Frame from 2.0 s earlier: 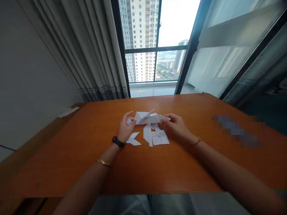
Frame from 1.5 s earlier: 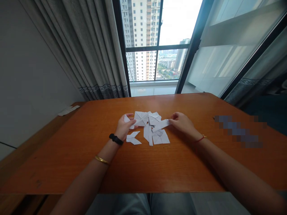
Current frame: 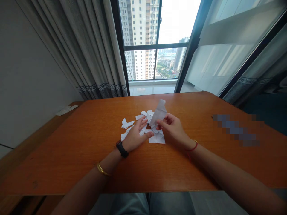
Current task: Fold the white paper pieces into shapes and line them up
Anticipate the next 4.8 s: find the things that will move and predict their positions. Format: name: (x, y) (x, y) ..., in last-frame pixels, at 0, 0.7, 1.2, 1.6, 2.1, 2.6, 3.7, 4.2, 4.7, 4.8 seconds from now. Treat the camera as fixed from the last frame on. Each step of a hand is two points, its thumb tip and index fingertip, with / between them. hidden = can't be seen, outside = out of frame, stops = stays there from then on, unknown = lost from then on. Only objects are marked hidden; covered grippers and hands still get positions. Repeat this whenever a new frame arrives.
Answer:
long folded paper boat: (158, 113) (127, 116) (123, 113) (126, 115) (146, 129) (139, 119) (120, 114) (123, 115) (134, 117) (141, 122)
long folded paper boat: (143, 133) (143, 133) (144, 132) (149, 139) (154, 123) hidden hidden hidden hidden hidden
long folded paper boat: hidden hidden hidden hidden hidden hidden (149, 128) (148, 129) (151, 113) (145, 118)
folded paper square: (153, 118) (153, 118) (153, 118) (153, 118) (153, 118) (153, 118) (148, 116) (159, 111) stops
left hand: (152, 133)/(147, 118) (130, 119)/(132, 119) (128, 115)/(126, 119) (130, 117)/(128, 118) (145, 127)/(146, 129) (139, 118)/(140, 120) (117, 113)/(120, 114) (121, 114)/(123, 115) (135, 117)/(135, 119) (143, 121)/(142, 121)
right hand: (159, 120)/(159, 119) (141, 145)/(146, 137) (151, 139)/(146, 136) (152, 144)/(152, 138) (160, 125)/(157, 129) (157, 121)/(153, 119) (147, 118)/(147, 113) (151, 133)/(155, 130) (157, 114)/(155, 114) (153, 118)/(151, 117)

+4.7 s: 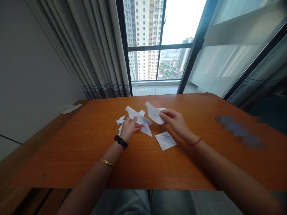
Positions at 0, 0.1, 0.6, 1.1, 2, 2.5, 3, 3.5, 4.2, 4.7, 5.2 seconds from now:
long folded paper boat: (138, 116) (145, 121) (147, 121) (145, 134) (180, 104) stops
long folded paper boat: (154, 113) (148, 118) hidden hidden hidden hidden hidden hidden hidden hidden hidden
folded paper square: (165, 140) (165, 140) (165, 140) (165, 140) (165, 140) (165, 140) (165, 140) (165, 140) (167, 142) (186, 108) (220, 112)
folded paper square: (161, 112) (161, 112) (161, 112) (161, 112) (161, 112) (161, 112) (162, 113) (173, 117) (138, 124) (142, 124) (142, 126)
left hand: (138, 116)/(138, 119) (146, 121)/(145, 121) (153, 127)/(150, 123) (145, 139)/(142, 138) (143, 133)/(143, 122) (142, 135)/(143, 126) (138, 128)/(139, 127) (138, 124)/(139, 122) (138, 121)/(138, 119) (141, 122)/(141, 120) (142, 123)/(142, 121)
right hand: (160, 114)/(158, 115) (156, 117)/(154, 117) (154, 121)/(152, 120) (149, 137)/(149, 136) (185, 102)/(185, 103) (182, 101)/(182, 98) (161, 116)/(162, 109) (171, 115)/(174, 110) (168, 146)/(164, 135) (195, 109)/(192, 107) (207, 115)/(203, 112)

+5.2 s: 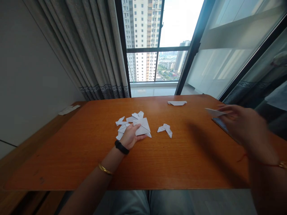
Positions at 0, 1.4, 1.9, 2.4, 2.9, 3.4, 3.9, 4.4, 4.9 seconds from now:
folded paper square: (216, 112) hidden hidden hidden (154, 135) (145, 128) (152, 127) stops
folded paper square: (141, 127) (146, 127) (146, 127) (148, 130) (146, 126) hidden hidden hidden hidden
folded paper square: (125, 128) (125, 128) (125, 128) (125, 128) (125, 128) (125, 128) (125, 128) (129, 125) (133, 121)
left hand: (142, 124)/(141, 122) (147, 127)/(145, 124) (148, 127)/(145, 124) (150, 129)/(148, 125) (142, 123)/(148, 124) (147, 127)/(146, 124) (153, 134)/(152, 124) (136, 124)/(132, 125) (132, 122)/(131, 123)

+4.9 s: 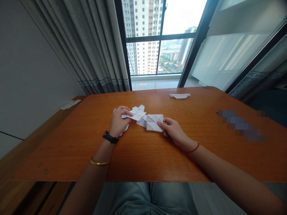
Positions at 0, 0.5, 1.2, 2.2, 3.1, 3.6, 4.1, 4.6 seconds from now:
folded paper square: (155, 122) (160, 117) (154, 120) (153, 126) (183, 103) stops
folded paper square: (134, 115) (145, 118) hidden hidden hidden hidden hidden hidden
white paper airplane: (142, 122) (142, 122) (142, 122) (142, 122) (142, 122) (143, 121) (146, 123) (129, 116)
left hand: (132, 116)/(132, 117) (145, 118)/(142, 115) (151, 121)/(150, 119) (151, 127)/(150, 130) (150, 126)/(150, 125) (130, 112)/(132, 114) (129, 114)/(131, 115) (132, 115)/(135, 112)
right hand: (157, 122)/(160, 125) (164, 117)/(163, 117) (156, 120)/(157, 120) (156, 128)/(160, 131) (181, 100)/(189, 100) (149, 128)/(151, 125) (156, 127)/(153, 126) (147, 110)/(147, 110)

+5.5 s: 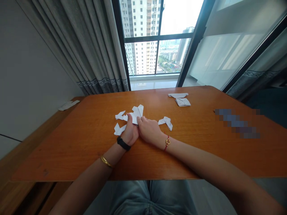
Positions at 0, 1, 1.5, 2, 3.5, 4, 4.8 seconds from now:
white paper airplane: (134, 118) (144, 117) (146, 118) (147, 118) (186, 106) (187, 111) (192, 111)
white paper airplane: (138, 112) (147, 114) hidden hidden hidden hidden hidden
white paper butterfly: (166, 122) (166, 122) (166, 122) (166, 122) (166, 122) (166, 122) (159, 122)
left hand: (131, 112)/(141, 113) (141, 109)/(150, 112) (148, 116)/(151, 115) (146, 123)/(145, 114) (150, 121)/(148, 116) (149, 123)/(149, 123) (125, 133)/(119, 128)
right hand: (140, 125)/(139, 121) (148, 120)/(151, 117) (147, 124)/(148, 120) (148, 124)/(146, 123) (189, 106)/(191, 110) (184, 108)/(187, 106) (161, 120)/(162, 117)

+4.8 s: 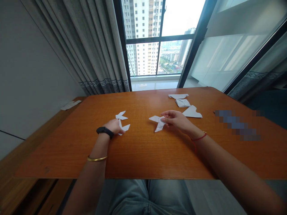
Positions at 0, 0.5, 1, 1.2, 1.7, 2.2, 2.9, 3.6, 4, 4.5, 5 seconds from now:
white paper butterfly: (158, 122) (152, 118) (152, 120) (154, 119) (155, 118) (158, 115) (153, 121) (152, 124) (198, 126) stops
white paper butterfly: (124, 128) (143, 118) hidden hidden hidden hidden hidden hidden hidden hidden hidden
white paper butterfly: (121, 116) (121, 116) (121, 116) (123, 116) (146, 115) (145, 115) hidden hidden hidden hidden hidden
left hand: (124, 133)/(119, 128) (147, 117)/(145, 118) (139, 116)/(135, 110) (123, 118)/(122, 115) (151, 118)/(147, 117) (147, 117)/(143, 117) (152, 124)/(151, 123) (152, 128)/(150, 127) (153, 126)/(152, 125) (144, 125)/(145, 127) (150, 146)/(160, 129)
right hand: (160, 120)/(162, 117) (150, 123)/(154, 123) (151, 123)/(153, 123) (153, 121)/(155, 122) (154, 121)/(155, 120) (157, 118)/(158, 118) (153, 124)/(154, 120) (153, 126)/(152, 125) (201, 122)/(207, 122) (193, 121)/(199, 110) (149, 150)/(145, 149)

